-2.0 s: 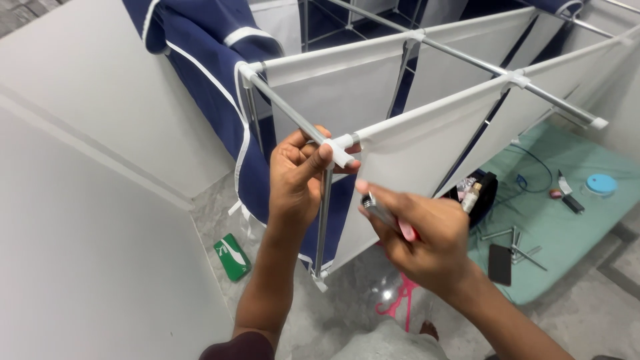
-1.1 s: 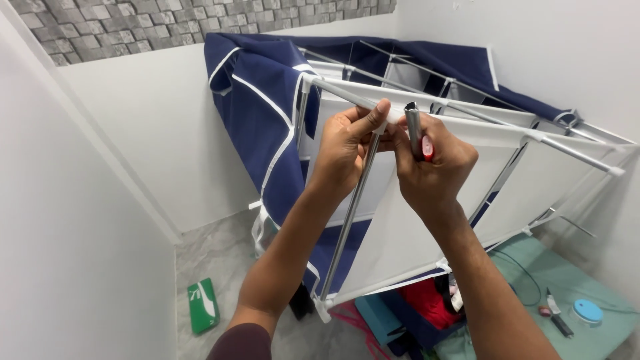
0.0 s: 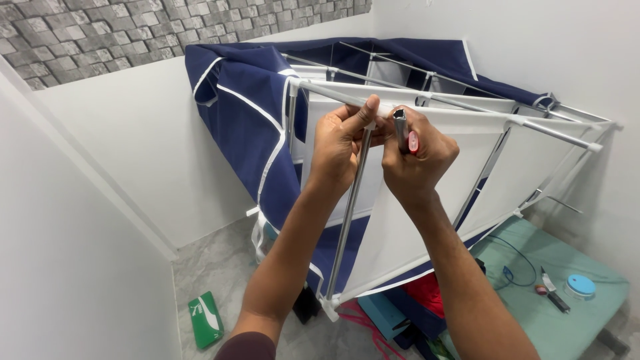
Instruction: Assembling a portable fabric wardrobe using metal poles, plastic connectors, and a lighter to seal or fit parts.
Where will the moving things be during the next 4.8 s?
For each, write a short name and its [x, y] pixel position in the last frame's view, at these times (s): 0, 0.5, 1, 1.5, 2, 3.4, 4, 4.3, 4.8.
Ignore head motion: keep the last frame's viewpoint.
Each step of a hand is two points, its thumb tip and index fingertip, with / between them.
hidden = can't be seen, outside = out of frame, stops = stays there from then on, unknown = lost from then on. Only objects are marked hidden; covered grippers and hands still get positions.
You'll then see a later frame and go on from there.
red lighter: [413, 143] [416, 147] [423, 137] [420, 147] [408, 158] [522, 292] [551, 280] [546, 309] [541, 330]
short metal pole with jagged end: [401, 130] [401, 128] [408, 122] [407, 135] [392, 146] [508, 280] [557, 261] [545, 299] [538, 313]
left hand: [370, 99]/[377, 113] [368, 97]/[377, 109] [371, 98]/[381, 112] [373, 98]/[379, 112] [370, 101]/[378, 114] [322, 324]/[319, 309] [354, 321]/[333, 273] [453, 314]/[460, 277] outside/[538, 349]
right hand: [395, 118]/[391, 110] [388, 116]/[392, 113] [391, 120]/[390, 113] [391, 118]/[393, 112] [398, 134]/[401, 112] [423, 322]/[411, 331] [485, 332]/[480, 318] [497, 337]/[497, 331] outside

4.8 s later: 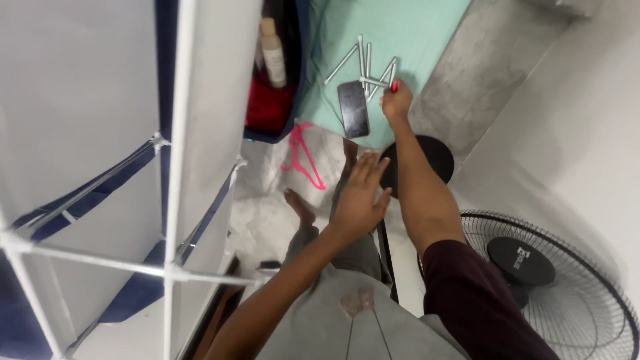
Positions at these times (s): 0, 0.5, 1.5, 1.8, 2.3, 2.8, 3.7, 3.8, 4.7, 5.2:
red lighter: [394, 87] [395, 49] [381, 46] stops
short metal pole with jagged end: [378, 83] [404, 51] outside stops
short metal pole: hidden hidden [380, 67] [394, 71] [235, 302] outside outside outside outside outside
left hand: [385, 193]/[384, 161] [358, 198]/[353, 173] [373, 171]/[368, 141] [368, 203]/[367, 170] outside [104, 352]/[107, 329] outside outside outside outside
right hand: [387, 88]/[384, 87] [397, 65]/[397, 46] [384, 77]/[388, 72] [395, 55]/[395, 48] [227, 321]/[211, 265] outside outside outside outside outside

